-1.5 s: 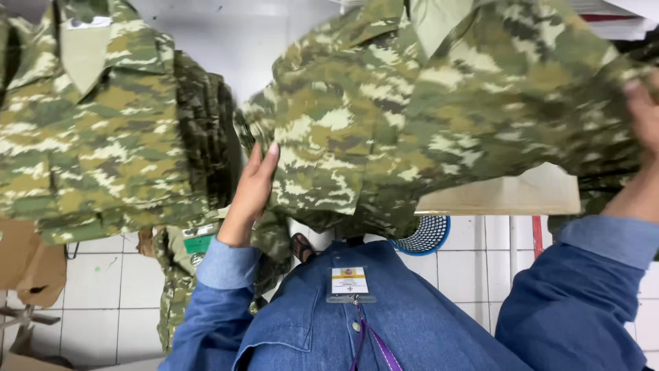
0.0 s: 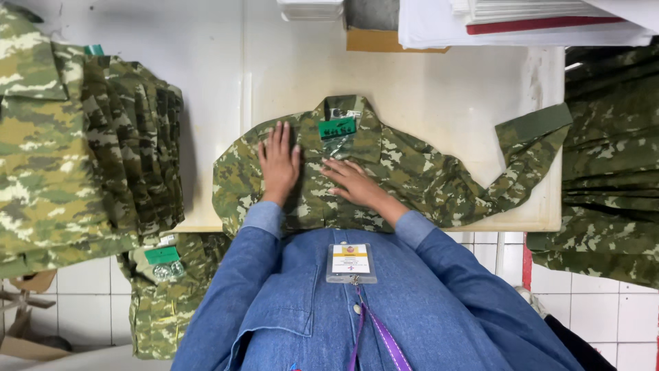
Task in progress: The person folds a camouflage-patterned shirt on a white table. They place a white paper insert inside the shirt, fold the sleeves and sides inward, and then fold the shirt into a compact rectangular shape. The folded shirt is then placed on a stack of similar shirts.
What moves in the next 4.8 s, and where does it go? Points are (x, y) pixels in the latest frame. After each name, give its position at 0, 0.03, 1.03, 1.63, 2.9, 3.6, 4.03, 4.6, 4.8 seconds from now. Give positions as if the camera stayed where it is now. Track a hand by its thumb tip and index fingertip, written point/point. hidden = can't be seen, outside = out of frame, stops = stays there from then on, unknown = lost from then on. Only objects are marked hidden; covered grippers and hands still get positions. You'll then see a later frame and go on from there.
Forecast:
camouflage shirt: (335, 185) (334, 185) (373, 177) (350, 184) (470, 319) (366, 156) (424, 142) (401, 152) (377, 171)
left hand: (298, 154)/(289, 131) (293, 150)/(286, 128) (388, 137)/(370, 131) (276, 136)/(264, 132) (259, 38)/(267, 44) (275, 186)/(262, 160) (330, 162)/(319, 135) (280, 181)/(265, 158) (284, 186)/(268, 165)
right hand: (333, 192)/(326, 178) (336, 185)/(328, 176) (507, 118)/(502, 121) (399, 138)/(409, 126) outside (499, 191)/(512, 195) (360, 188)/(352, 166) (440, 96)/(426, 93) outside

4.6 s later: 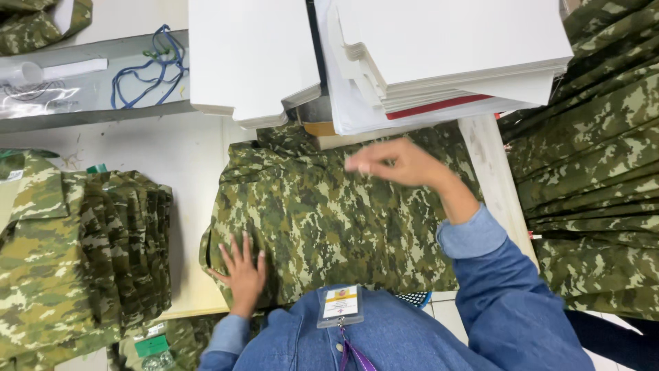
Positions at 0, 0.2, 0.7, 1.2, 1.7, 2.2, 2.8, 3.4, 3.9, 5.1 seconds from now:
camouflage shirt: (335, 222) (314, 241) (314, 241) (314, 241) (327, 238) (357, 219) (362, 218) (356, 195) (361, 218) (357, 222)
white cardboard insert: (453, 36) (475, 31) (449, 50) (318, 238) (302, 231) (298, 225) (279, 233) (281, 233) (286, 250) (291, 247)
left hand: (258, 255)/(243, 235) (261, 259)/(246, 241) (256, 264)/(245, 246) (259, 256)/(257, 248) (200, 250)/(198, 242) (204, 246)/(206, 238) (238, 244)/(235, 224) (256, 249)/(248, 217) (248, 235)/(232, 203) (258, 255)/(252, 228)
right hand: (365, 172)/(356, 170) (375, 51)/(402, 16) (412, 44)/(419, 54) (290, 280)/(286, 269) (337, 223)/(344, 209) (335, 211)/(340, 200) (318, 225)/(332, 205) (285, 168)/(299, 155) (322, 218)/(306, 212) (314, 175)/(328, 186)

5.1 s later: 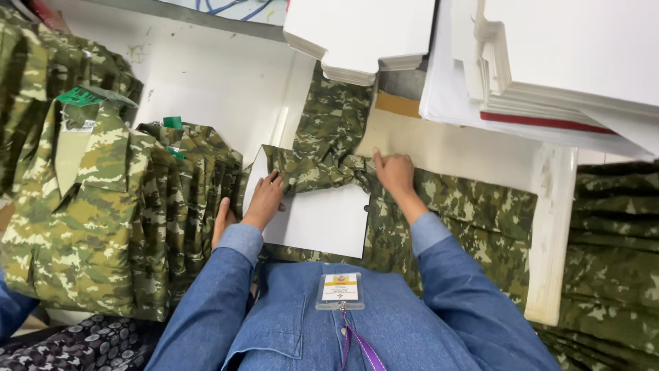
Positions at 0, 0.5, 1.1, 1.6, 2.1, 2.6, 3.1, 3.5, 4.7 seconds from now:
camouflage shirt: (396, 216) (379, 202) (401, 218) (401, 220) (384, 227) (375, 236) (380, 225) (399, 217) (388, 222)
white cardboard insert: (317, 216) (313, 217) (307, 226) (304, 227) (305, 229) (302, 231) (260, 181) (264, 177) (261, 188)
left hand: (284, 214)/(285, 185) (277, 204)/(289, 178) (285, 206)/(286, 199) (276, 235)/(286, 207) (273, 241)/(297, 212) (272, 248)/(296, 215) (284, 224)/(287, 209) (279, 215)/(280, 207) (292, 204)/(292, 203)
right hand: (371, 154)/(379, 170) (373, 159)/(373, 164) (479, 264)/(500, 267) (337, 195)/(351, 173) (326, 284)/(344, 285) (337, 312)/(343, 295) (363, 199)/(373, 182) (503, 310)/(513, 298) (410, 170)/(405, 165)

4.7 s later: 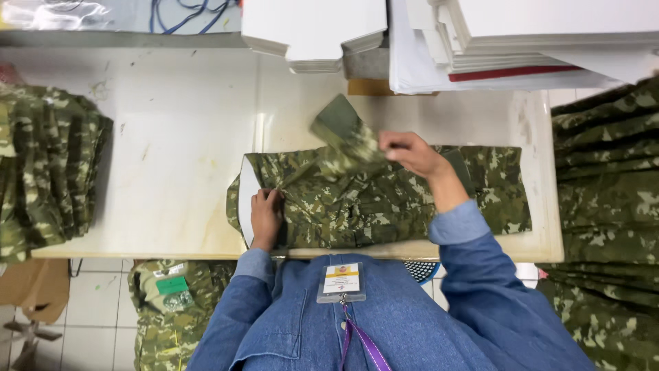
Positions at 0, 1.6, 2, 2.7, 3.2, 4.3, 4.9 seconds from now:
camouflage shirt: (376, 201) (344, 193) (351, 186) (328, 207) (313, 209) (356, 193) (365, 190)
white cardboard insert: (246, 198) (246, 204) (242, 195) (237, 200) (238, 202) (240, 187) (240, 179)
small clear plastic clip: hidden hidden (274, 207) (261, 199) (261, 203) (265, 198) hidden
left hand: (281, 207)/(280, 205) (280, 198)/(272, 205) (275, 198)/(269, 202) (272, 208)/(259, 203) (276, 209)/(259, 203) (272, 207)/(259, 193) (263, 218)/(277, 203)
right hand: (385, 145)/(379, 141) (421, 44)/(411, 33) (282, 210)/(276, 199) (274, 201)/(266, 198) (270, 208)/(267, 202) (297, 208)/(284, 201) (417, 204)/(425, 206)

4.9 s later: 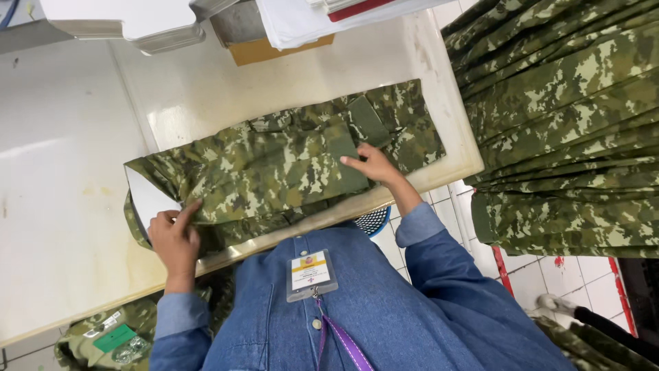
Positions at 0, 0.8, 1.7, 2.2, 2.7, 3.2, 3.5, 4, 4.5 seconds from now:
camouflage shirt: (293, 165) (278, 155) (203, 156) (221, 164) (214, 168) (226, 170) (228, 175) (261, 193) (245, 190)
white cardboard insert: (147, 196) (130, 153) hidden hidden hidden hidden hidden (197, 181) (177, 184)
left hand: (193, 230)/(202, 209) (265, 203)/(266, 194) (231, 225)/(217, 221) (198, 196)/(190, 198) (164, 164)/(146, 158) (195, 176)/(173, 156) (178, 167)/(177, 164) (230, 204)/(231, 207) (203, 241)/(201, 234)
right hand: (349, 163)/(358, 162) (417, 163)/(420, 155) (273, 190)/(282, 163) (247, 127)/(260, 125) (214, 130)/(216, 111) (232, 141)/(218, 119) (231, 136)/(230, 126) (223, 164)/(219, 152) (175, 151)/(192, 144)

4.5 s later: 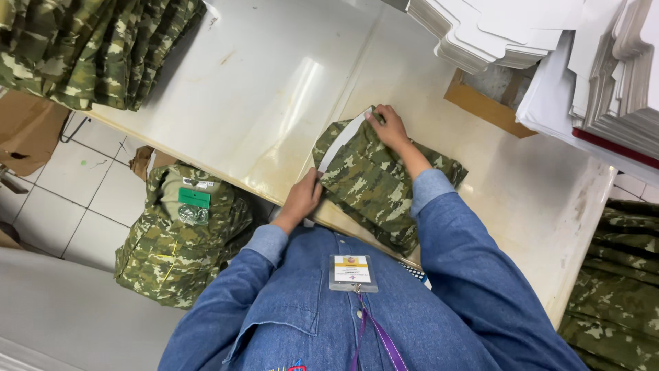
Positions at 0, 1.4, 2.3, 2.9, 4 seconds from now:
camouflage shirt: (381, 185) (395, 185) (384, 192) stops
white cardboard insert: (343, 141) (360, 127) (359, 137) stops
left hand: (321, 193)/(322, 187) (375, 146)/(361, 135) (368, 141)/(363, 140) stops
right hand: (365, 120)/(375, 124) (473, 77)/(486, 71) (369, 129)/(367, 131) (363, 126)/(361, 126) (363, 124)/(356, 121)

